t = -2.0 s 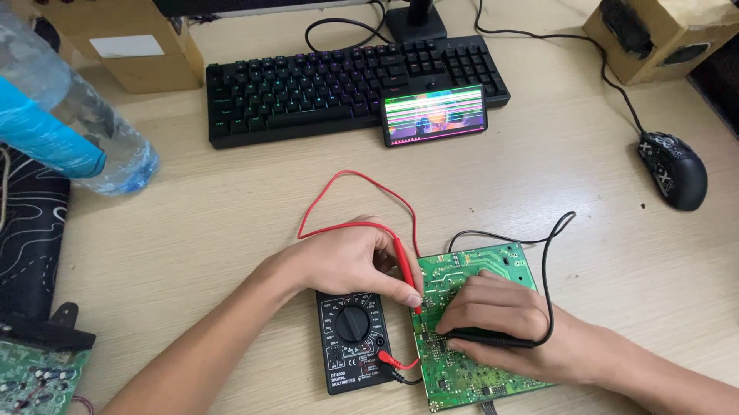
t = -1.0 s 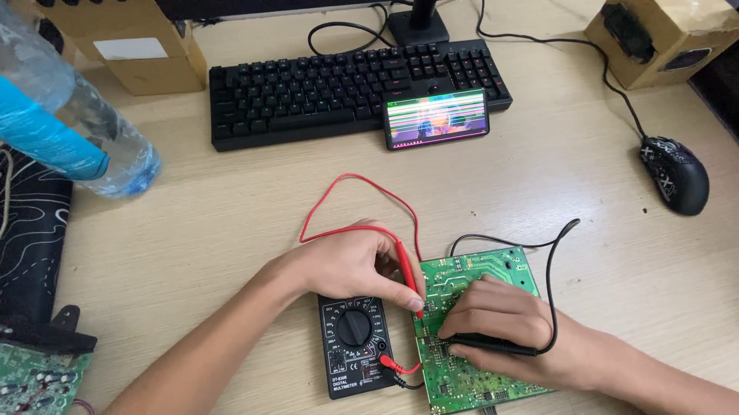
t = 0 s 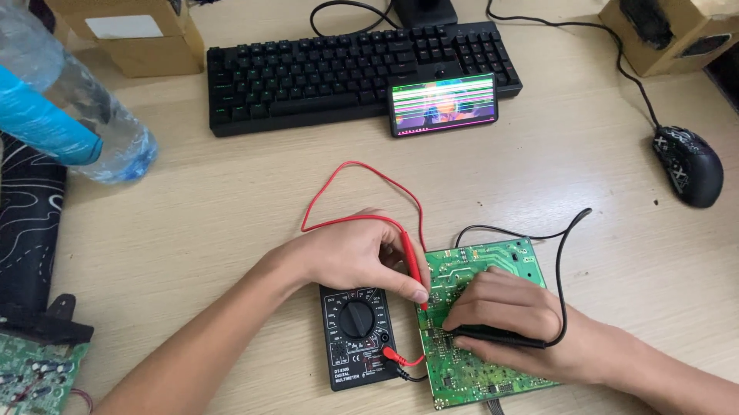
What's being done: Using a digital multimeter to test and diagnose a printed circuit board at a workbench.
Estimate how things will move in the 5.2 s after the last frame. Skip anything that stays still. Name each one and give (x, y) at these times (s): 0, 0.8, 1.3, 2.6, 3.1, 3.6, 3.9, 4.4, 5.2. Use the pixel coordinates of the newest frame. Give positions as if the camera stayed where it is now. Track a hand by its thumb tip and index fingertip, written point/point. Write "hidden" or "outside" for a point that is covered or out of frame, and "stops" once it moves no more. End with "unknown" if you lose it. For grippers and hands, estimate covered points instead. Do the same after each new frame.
red multimeter probe: (412, 263) (414, 263) (411, 278) (416, 274) (413, 272) (414, 281) stops
black digital multimeter: (356, 323) (356, 323) (356, 323) (347, 336) (349, 343) stops
left hand: (426, 301)/(426, 301) (426, 300)/(427, 299) (425, 313)/(427, 310) (427, 310)/(425, 306) (426, 305)/(430, 300) (425, 316)/(431, 310) stops

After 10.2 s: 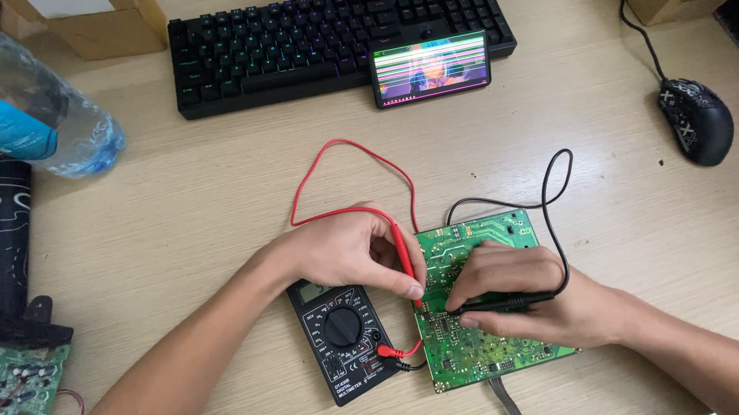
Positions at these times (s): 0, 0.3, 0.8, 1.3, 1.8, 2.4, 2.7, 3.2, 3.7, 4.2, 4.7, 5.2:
black multimeter probe: (501, 304) (499, 306) (496, 308) (494, 310) stops

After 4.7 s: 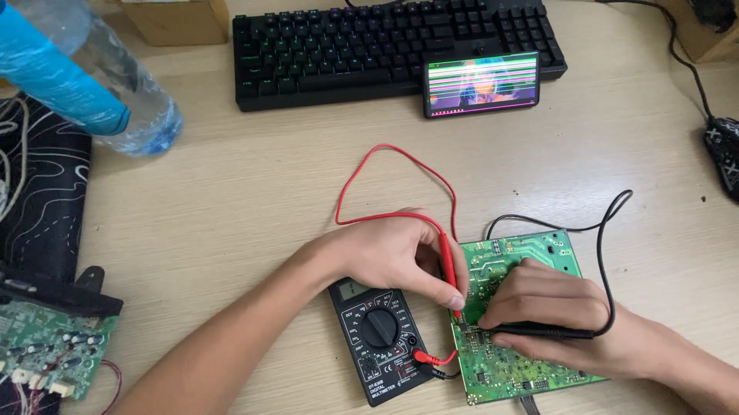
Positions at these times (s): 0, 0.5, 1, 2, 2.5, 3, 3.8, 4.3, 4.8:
right hand: (496, 343)/(480, 327) (496, 344)/(478, 327) (497, 344)/(478, 330) (499, 345)/(478, 330) (499, 344)/(480, 328) (499, 352)/(481, 336) (511, 355)/(490, 337) (508, 356)/(485, 341) (500, 350)/(477, 332)

